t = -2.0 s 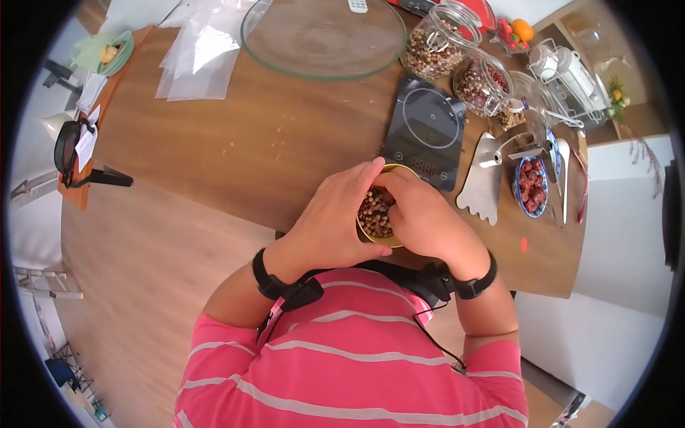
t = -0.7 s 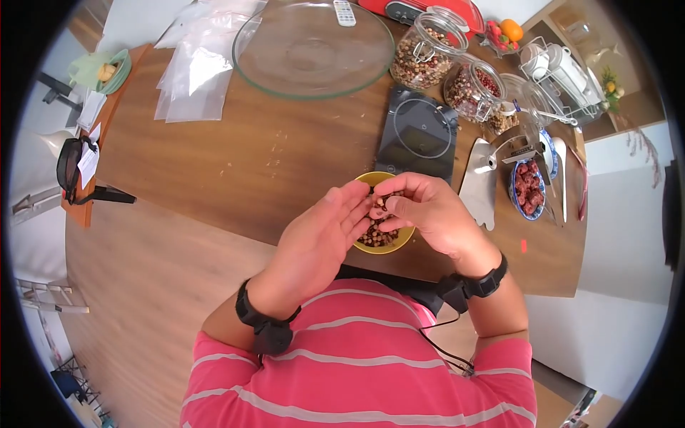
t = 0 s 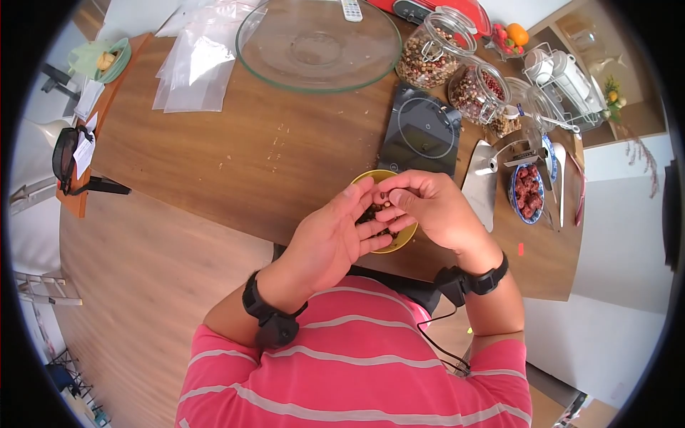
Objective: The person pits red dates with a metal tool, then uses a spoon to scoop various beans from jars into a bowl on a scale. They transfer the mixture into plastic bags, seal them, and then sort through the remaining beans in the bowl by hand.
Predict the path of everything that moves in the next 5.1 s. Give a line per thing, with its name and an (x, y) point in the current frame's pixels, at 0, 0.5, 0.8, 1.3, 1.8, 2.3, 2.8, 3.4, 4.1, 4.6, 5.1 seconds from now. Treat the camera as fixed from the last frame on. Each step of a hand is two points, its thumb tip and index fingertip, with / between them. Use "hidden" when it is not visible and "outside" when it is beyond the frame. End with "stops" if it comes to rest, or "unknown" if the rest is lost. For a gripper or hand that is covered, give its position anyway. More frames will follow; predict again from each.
handful of mixed beans: (381, 204) (386, 205) (386, 208) (364, 209) (372, 219) (375, 216) (376, 220) (373, 220) (366, 210) (377, 208) hidden
left hand: (353, 183)/(387, 187) (353, 178)/(396, 188) (350, 177)/(395, 184) (323, 174)/(374, 181) (334, 181)/(380, 190) (344, 180)/(386, 186) (341, 179)/(385, 189) (351, 176)/(391, 191) (337, 170)/(379, 178) (353, 176)/(396, 186) (358, 179)/(399, 190)
right hand: (391, 191)/(379, 191) (393, 185)/(372, 190) (402, 180)/(371, 192) (392, 212)/(391, 196) (392, 216)/(388, 203) (398, 221)/(392, 203) (402, 221)/(388, 206) (392, 226)/(394, 216) (403, 216)/(403, 203) (385, 220)/(390, 205) (384, 230)/(377, 217)

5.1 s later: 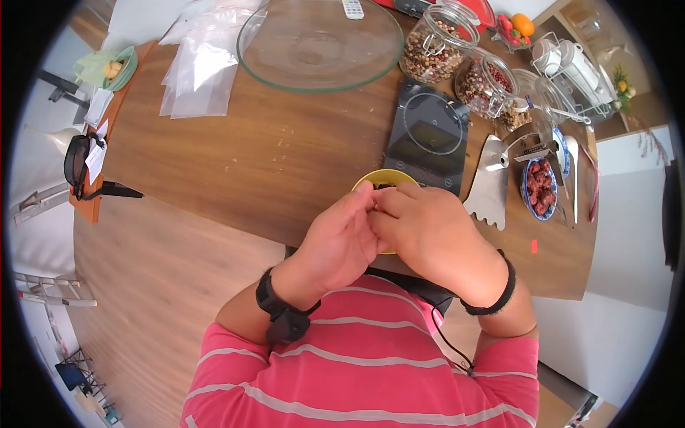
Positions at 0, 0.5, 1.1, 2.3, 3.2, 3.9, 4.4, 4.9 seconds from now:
yellow bowl of mixed beans: (385, 209) (385, 209) (385, 209) (385, 209) (385, 209) (385, 209) (373, 218) (374, 218)
left hand: (359, 179)/(404, 188) (353, 175)/(399, 187) (372, 186)/(413, 195) (448, 126)/(432, 173) (583, 90)/(580, 93) (387, 273)/(369, 177) (360, 258)/(367, 160) (363, 261)/(362, 166)
right hand: (388, 230)/(380, 216) (380, 234)/(371, 213) (387, 244)/(382, 228) (475, 238)/(480, 235) (490, 263)/(494, 260) (450, 223)/(441, 212) (383, 215)/(369, 202) (393, 224)/(383, 218)

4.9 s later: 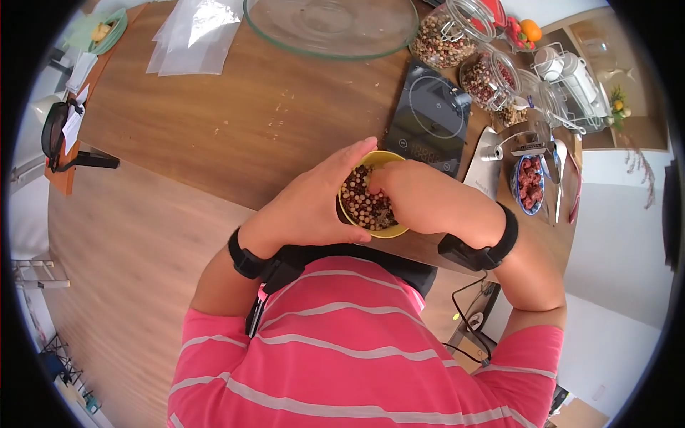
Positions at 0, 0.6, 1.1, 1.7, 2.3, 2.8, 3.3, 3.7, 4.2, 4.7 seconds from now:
handful of mixed beans: hidden (376, 191) (395, 178) (401, 178) (365, 188) (372, 198) (377, 197) (376, 194) (375, 193) (373, 199)
left hand: (363, 239)/(372, 138) (364, 239)/(373, 143) (378, 241)/(362, 129) (348, 142)/(398, 161) (319, 139)/(385, 154) (326, 144)/(392, 159) (340, 147)/(398, 161) (341, 142)/(397, 160) (346, 144)/(396, 158) (360, 146)/(402, 162)
right hand: (393, 202)/(382, 196) (386, 198)/(354, 175) (410, 181)/(385, 163) (441, 159)/(387, 155) (405, 191)/(404, 170) (393, 201)/(387, 183) (396, 200)/(396, 186) (398, 194)/(401, 182) (392, 197)/(391, 186) (388, 205)/(389, 195)

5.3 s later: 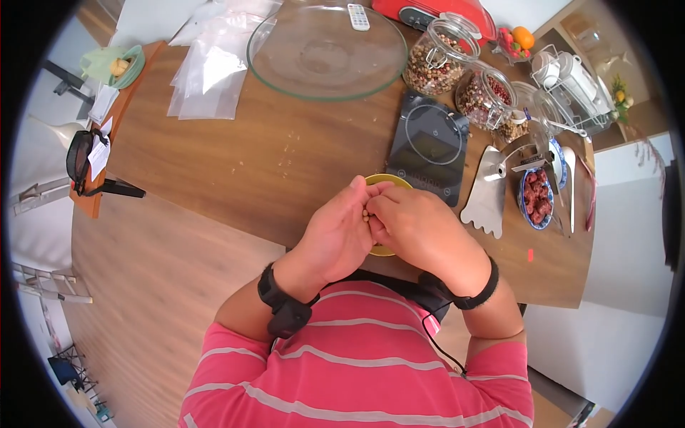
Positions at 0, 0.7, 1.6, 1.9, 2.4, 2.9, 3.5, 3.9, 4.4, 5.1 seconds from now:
handful of mixed beans: (366, 215) (390, 211) (393, 212) (390, 218) hidden hidden hidden hidden hidden hidden
left hand: (353, 173)/(397, 185) (390, 214)/(399, 189) (358, 181)/(396, 187) (365, 180)/(404, 191) (381, 193)/(412, 195) (394, 191)/(409, 189) (333, 173)/(332, 166) (358, 216)/(368, 181) (363, 198)/(360, 186) (358, 190)/(352, 189)
right hand: (375, 227)/(376, 213) (471, 195)/(470, 184) (570, 108)/(570, 102) (444, 221)/(444, 212) (399, 230)/(395, 215) (582, 113)/(583, 110) (604, 138)/(605, 129) (403, 213)/(393, 197) (390, 219)/(369, 214) (400, 180)/(377, 191)

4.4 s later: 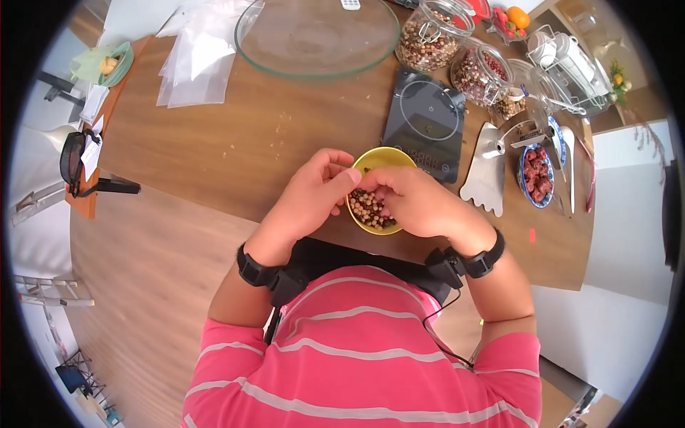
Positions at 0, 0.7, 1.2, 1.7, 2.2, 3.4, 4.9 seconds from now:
left hand: (358, 174)/(354, 163) (352, 166)/(346, 167) (352, 169)/(347, 169) (353, 173)/(349, 171) (353, 173)/(349, 171) (354, 172)/(350, 167) (345, 167)/(335, 162)
right hand: (387, 196)/(364, 191) (396, 154)/(372, 167) (393, 189)/(378, 181) (395, 171)/(377, 174) (395, 180)/(379, 182) (565, 83)/(558, 79) (373, 204)/(346, 199)

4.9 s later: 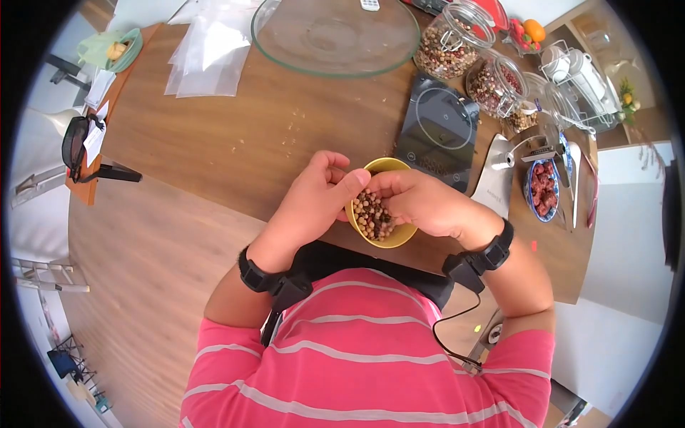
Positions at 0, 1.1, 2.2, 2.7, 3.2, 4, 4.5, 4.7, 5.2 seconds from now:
left hand: (360, 171)/(348, 165) (340, 172)/(338, 167) (373, 196)/(375, 183) (394, 208)/(398, 198) (392, 213)/(392, 205) (387, 215)/(392, 197) (350, 181)/(346, 173) (363, 184)/(360, 173) (363, 184)/(360, 175)
right hand: (386, 210)/(358, 204) (408, 204)/(394, 194) (412, 199)/(395, 180) (407, 201)/(390, 187) (409, 202)/(393, 191) (414, 203)/(400, 188) (410, 187)/(394, 185) (422, 178)/(398, 178) (412, 186)/(392, 189)

